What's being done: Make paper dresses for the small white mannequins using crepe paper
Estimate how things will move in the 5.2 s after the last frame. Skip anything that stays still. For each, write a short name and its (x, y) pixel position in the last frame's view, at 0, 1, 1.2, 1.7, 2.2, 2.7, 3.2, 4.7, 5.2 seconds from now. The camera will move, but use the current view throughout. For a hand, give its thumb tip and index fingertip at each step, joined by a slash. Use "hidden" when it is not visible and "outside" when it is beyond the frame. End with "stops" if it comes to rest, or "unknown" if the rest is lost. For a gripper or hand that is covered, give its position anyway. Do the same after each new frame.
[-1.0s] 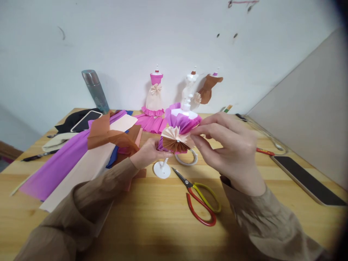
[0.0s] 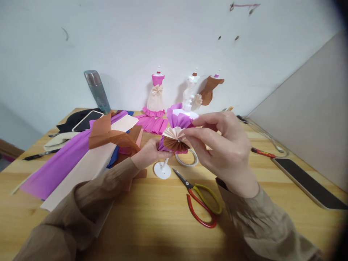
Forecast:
mannequin in purple paper dress with cream and brown rosette: (176, 138) (175, 136) (175, 138) (176, 138) (176, 137) (166, 129) (166, 131) (172, 139) (172, 139)
left hand: (179, 154)/(179, 144) (177, 154)/(178, 145) (176, 155)/(179, 144) (177, 157)/(175, 149) (176, 155)/(172, 149) (173, 146)/(169, 145) (172, 150)/(166, 138) (166, 157)/(166, 107) (173, 159)/(176, 129)
right hand: (189, 133)/(184, 139) (189, 132)/(190, 138) (191, 133)/(189, 140) (191, 132)/(189, 140) (200, 130)/(194, 126) (184, 136)/(184, 141) (163, 151)/(162, 151) (162, 156)/(157, 151) (160, 158)/(157, 154)

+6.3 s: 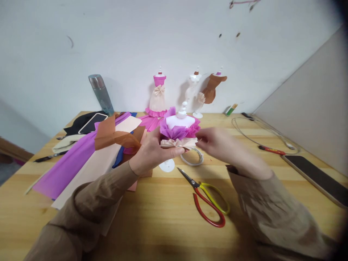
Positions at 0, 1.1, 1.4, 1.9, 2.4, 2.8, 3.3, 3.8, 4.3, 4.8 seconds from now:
right hand: (191, 142)/(193, 147) (189, 140)/(189, 150) (189, 147)/(175, 148) (183, 142)/(190, 158) (199, 142)/(197, 141) (191, 139)/(191, 147) (190, 140)/(192, 150) (183, 143)/(178, 145) (193, 136)/(189, 145) (206, 133)/(205, 136)

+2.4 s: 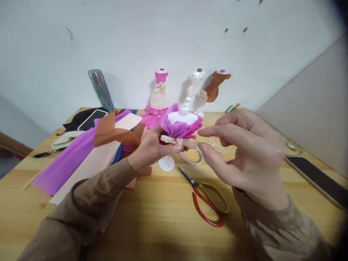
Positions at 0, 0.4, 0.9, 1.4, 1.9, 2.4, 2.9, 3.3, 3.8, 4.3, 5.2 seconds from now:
left hand: (189, 145)/(184, 136) (188, 148)/(183, 135) (189, 153)/(180, 134) (187, 150)/(180, 133) (187, 149)/(183, 134) (188, 147)/(183, 132) (189, 148)/(180, 133) (189, 150)/(179, 135) (190, 150)/(180, 134) (183, 159)/(177, 138) unknown
right hand: (201, 141)/(199, 140) (193, 138)/(193, 146) (191, 139)/(194, 149) (184, 142)/(179, 144) (195, 134)/(190, 143) (208, 131)/(208, 134) (194, 136)/(193, 146) (191, 138)/(187, 145) (189, 133)/(188, 146) (187, 134)/(187, 146) (200, 128)/(195, 114)

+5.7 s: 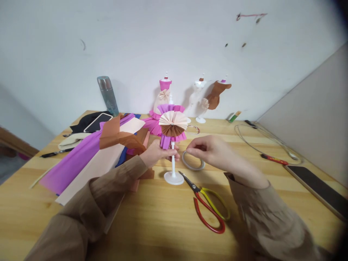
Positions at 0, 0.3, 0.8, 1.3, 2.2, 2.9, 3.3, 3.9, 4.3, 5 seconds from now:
mannequin in purple paper dress with cream and brown rosette: hidden (174, 126) (179, 124) (179, 123) (191, 111) (188, 99) (168, 142) (172, 129) (188, 106) (178, 106)
right hand: (185, 149)/(189, 156) (172, 153)/(172, 158) (171, 152)/(177, 159) (170, 149)/(176, 156) (181, 139)/(184, 146) (181, 135)/(188, 145) (168, 164)/(173, 170) (172, 154)/(178, 163) (188, 134)/(193, 145) (184, 133)/(189, 143)

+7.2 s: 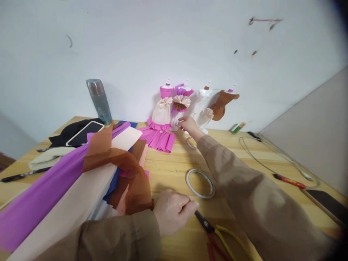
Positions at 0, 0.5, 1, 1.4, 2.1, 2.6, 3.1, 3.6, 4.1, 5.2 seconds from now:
bare white mannequin with brown neck band: (200, 104) (206, 116) (216, 137) (228, 162) (196, 206) (183, 211) (196, 231) outside outside outside
left hand: (197, 202)/(181, 214) (196, 202)/(180, 213) (196, 201)/(178, 213) outside (159, 168)/(159, 188) (178, 196)/(177, 195) (183, 217)/(182, 205) (207, 257)/(208, 237) outside/(200, 241) (203, 226)/(194, 227)

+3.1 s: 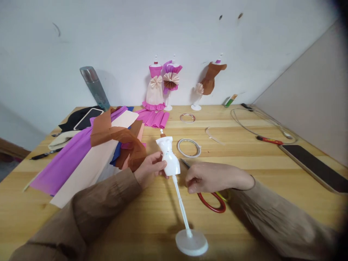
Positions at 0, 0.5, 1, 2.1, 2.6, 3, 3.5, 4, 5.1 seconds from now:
bare white mannequin with brown neck band: (170, 160) (184, 177) (183, 177) (179, 175) (179, 175) (169, 172) (173, 172) (176, 179) (175, 180)
left hand: (168, 163)/(170, 160) (181, 181)/(188, 176) (183, 184)/(183, 180) (183, 168)/(180, 175) (179, 168)/(181, 169) (178, 164)/(173, 170) (183, 167)/(175, 169) (183, 177)/(176, 176) (181, 178)/(176, 177)
right hand: (189, 191)/(198, 194) (180, 139)/(180, 149) (177, 145)/(180, 152) (181, 147)/(184, 151) (178, 142)/(187, 149) (175, 145)/(183, 151) (173, 146)/(174, 149) (178, 158)/(183, 158) (178, 159)/(180, 157)

